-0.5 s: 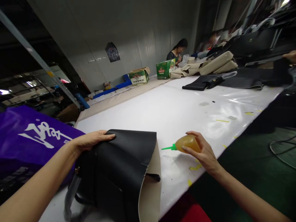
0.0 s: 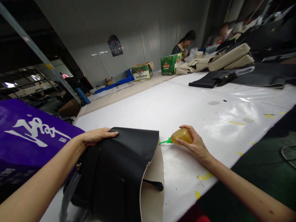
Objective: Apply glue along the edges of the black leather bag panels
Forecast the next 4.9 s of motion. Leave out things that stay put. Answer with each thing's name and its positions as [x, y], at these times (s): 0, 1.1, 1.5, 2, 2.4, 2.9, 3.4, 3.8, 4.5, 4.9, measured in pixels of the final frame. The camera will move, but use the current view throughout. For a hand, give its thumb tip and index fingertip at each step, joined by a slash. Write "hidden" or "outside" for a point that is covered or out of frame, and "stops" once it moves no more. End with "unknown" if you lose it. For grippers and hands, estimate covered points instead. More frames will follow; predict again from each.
glue bottle with green nozzle: [180, 137] [179, 135] [179, 136] [183, 150] [186, 153] [185, 152] [185, 161] [187, 162] [187, 161] [184, 153]
right hand: [177, 138]/[181, 128] [177, 136]/[179, 128] [178, 137]/[179, 130] [180, 148]/[179, 139] [183, 151]/[183, 141] [182, 153]/[183, 143] [182, 160]/[183, 149] [184, 162]/[186, 152] [184, 161]/[185, 150] [182, 154]/[184, 143]

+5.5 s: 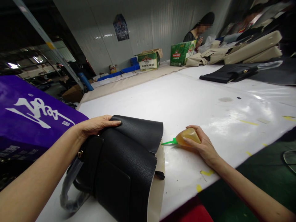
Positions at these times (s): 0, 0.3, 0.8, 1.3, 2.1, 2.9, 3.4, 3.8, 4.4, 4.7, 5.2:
black leather bag: [120, 165] [120, 165] [120, 167] [121, 162] [121, 161] [119, 169] [118, 172] stops
glue bottle with green nozzle: [187, 138] [189, 145] [194, 143] [185, 133] [184, 132] [196, 168] [200, 180] [201, 181] [203, 182] [203, 185] [203, 177]
right hand: [185, 138]/[188, 130] [186, 143]/[187, 135] [192, 143]/[193, 136] [183, 132]/[187, 125] [182, 132]/[185, 125] [195, 164]/[197, 154] [201, 177]/[203, 165] [200, 178]/[202, 166] [201, 179]/[203, 166] [201, 181]/[203, 167] [202, 177]/[204, 163]

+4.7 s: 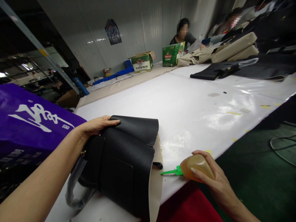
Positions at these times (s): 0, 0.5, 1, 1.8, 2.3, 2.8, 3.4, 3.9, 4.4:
black leather bag: [121, 163] [121, 163] [121, 164] [120, 164] [120, 165] [112, 133] [130, 145] [137, 150] [141, 152]
glue bottle with green nozzle: [195, 168] [195, 162] [193, 168] [193, 168] [193, 164] [227, 157] hidden hidden [284, 156]
left hand: [121, 123]/[122, 126] [121, 124]/[122, 126] [120, 124]/[122, 126] [119, 124]/[121, 126] [119, 124]/[121, 126] [86, 99]/[89, 100] [109, 141]/[108, 134] [116, 141]/[116, 125] [117, 122]/[121, 121]
right hand: [193, 164]/[194, 153] [193, 161]/[195, 150] [192, 166]/[193, 154] [191, 166]/[193, 154] [191, 165]/[193, 152] [232, 148]/[222, 142] unknown

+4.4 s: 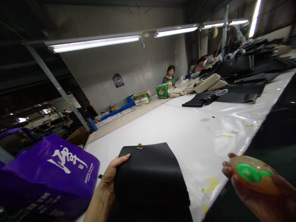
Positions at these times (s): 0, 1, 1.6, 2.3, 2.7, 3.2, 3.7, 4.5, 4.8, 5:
black leather bag: [149, 184] [133, 192] [132, 192] [132, 193] [131, 195] [131, 198] [131, 197] [130, 194] stops
glue bottle with green nozzle: [253, 175] [187, 160] [182, 161] [180, 158] [182, 165] [181, 177] [180, 168] [180, 163] [178, 155] [178, 155]
left hand: [129, 157]/[131, 156] [124, 171]/[126, 165] [123, 173]/[123, 164] [124, 174]/[124, 165] [122, 175]/[123, 166] [121, 174]/[122, 165] [121, 174]/[122, 165] [122, 173]/[122, 167] [123, 173]/[124, 165] [124, 172]/[123, 164]
right hand: [262, 167]/[239, 158] [185, 161]/[188, 151] [179, 160]/[181, 152] [178, 157]/[181, 152] [179, 166]/[181, 159] [178, 175]/[180, 166] [178, 167]/[180, 160] [177, 162]/[178, 155] [176, 155]/[178, 148] [177, 156]/[179, 148]

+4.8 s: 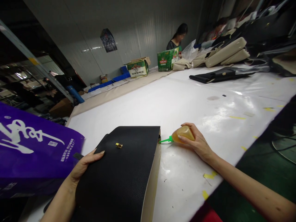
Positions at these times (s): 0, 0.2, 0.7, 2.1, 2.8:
black leather bag: [118, 175] [118, 175] [119, 176] [119, 184] [118, 187]
glue bottle with green nozzle: [182, 136] [182, 136] [182, 132] [183, 169] [198, 159]
left hand: [107, 155]/[110, 143] [108, 154]/[110, 142] [109, 154]/[112, 143] [104, 154]/[110, 144] [100, 152]/[106, 144]
right hand: [179, 136]/[183, 127] [180, 137]/[184, 127] [179, 134]/[183, 124] [181, 166]/[181, 153] [198, 150]/[194, 147]

